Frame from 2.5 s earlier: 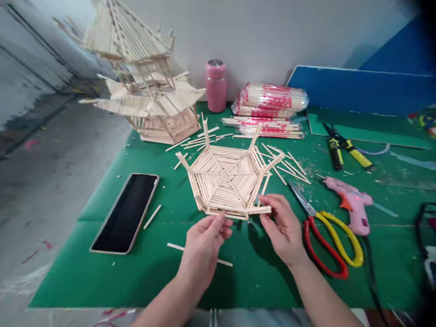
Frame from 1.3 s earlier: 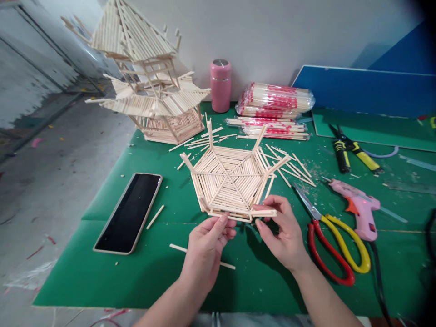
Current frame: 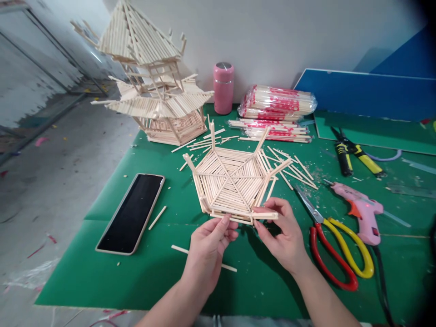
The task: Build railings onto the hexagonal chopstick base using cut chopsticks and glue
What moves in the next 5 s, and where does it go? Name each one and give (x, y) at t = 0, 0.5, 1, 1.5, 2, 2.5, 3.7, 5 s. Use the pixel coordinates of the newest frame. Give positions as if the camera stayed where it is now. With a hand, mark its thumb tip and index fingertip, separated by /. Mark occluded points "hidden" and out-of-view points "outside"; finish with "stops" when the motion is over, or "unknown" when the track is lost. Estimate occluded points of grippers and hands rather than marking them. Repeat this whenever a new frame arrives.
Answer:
left hand: (232, 217)/(234, 221) (232, 217)/(234, 221) (232, 218)/(234, 222) (232, 217)/(234, 221) (230, 217)/(234, 220) (230, 217)/(233, 220) (212, 214)/(211, 199) (213, 215)/(214, 210)

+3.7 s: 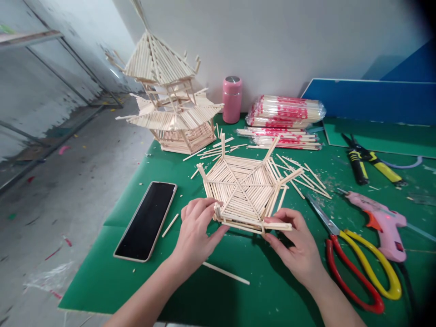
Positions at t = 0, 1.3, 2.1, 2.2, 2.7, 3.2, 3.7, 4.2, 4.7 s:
short cut wooden chopstick: (242, 228) (242, 228) (234, 226) (233, 225) (233, 225) (232, 225) stops
left hand: (224, 222)/(224, 207) (226, 223)/(226, 219) stops
right hand: (269, 235)/(265, 222) (269, 234)/(265, 221) (243, 254)/(236, 236) (240, 244)/(236, 229) (234, 230)/(230, 219) (232, 226)/(230, 213) (232, 229)/(228, 212) (231, 227)/(222, 202) (231, 227)/(222, 203)

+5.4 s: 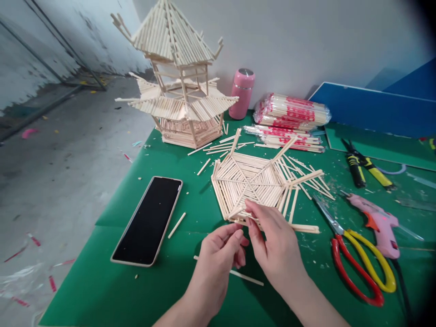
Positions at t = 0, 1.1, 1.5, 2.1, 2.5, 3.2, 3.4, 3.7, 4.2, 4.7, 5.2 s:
short cut wooden chopstick: (251, 225) (250, 226) (250, 226) (251, 228) (251, 228) (255, 233) (255, 231) (256, 227) stops
left hand: (247, 230)/(247, 232) (241, 222)/(244, 232) (241, 222)/(244, 231) (241, 225)/(244, 235) (241, 226)/(245, 235) (244, 224)/(243, 233) (244, 225)/(242, 235) (247, 230)/(248, 238) (231, 224)/(236, 202) (239, 219)/(242, 218) (244, 217)/(244, 216)
right hand: (253, 222)/(244, 203) (245, 217)/(239, 202) (244, 216)/(239, 201) (245, 217)/(239, 202) (245, 218)/(239, 201) (255, 255)/(248, 258) (251, 245)/(245, 241) (254, 229)/(248, 229) (252, 226)/(249, 224) stops

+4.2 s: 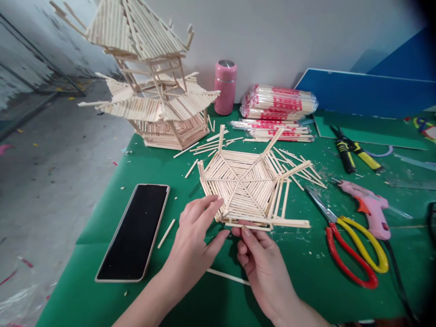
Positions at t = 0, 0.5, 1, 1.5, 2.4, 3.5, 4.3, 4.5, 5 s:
left hand: (222, 227)/(225, 203) (229, 221)/(233, 219) (234, 218)/(234, 217) (234, 218)/(234, 216) unknown

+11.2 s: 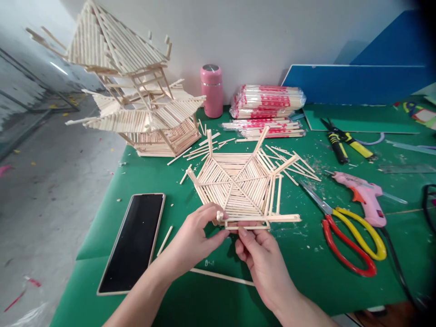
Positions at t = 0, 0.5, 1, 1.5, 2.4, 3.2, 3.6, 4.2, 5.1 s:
left hand: (225, 228)/(229, 225) (225, 224)/(230, 225) (226, 222)/(228, 225) (220, 230)/(229, 224) (228, 228)/(228, 222) (228, 226)/(229, 224) (222, 227)/(225, 215) (223, 221)/(226, 219) (225, 220)/(227, 222)

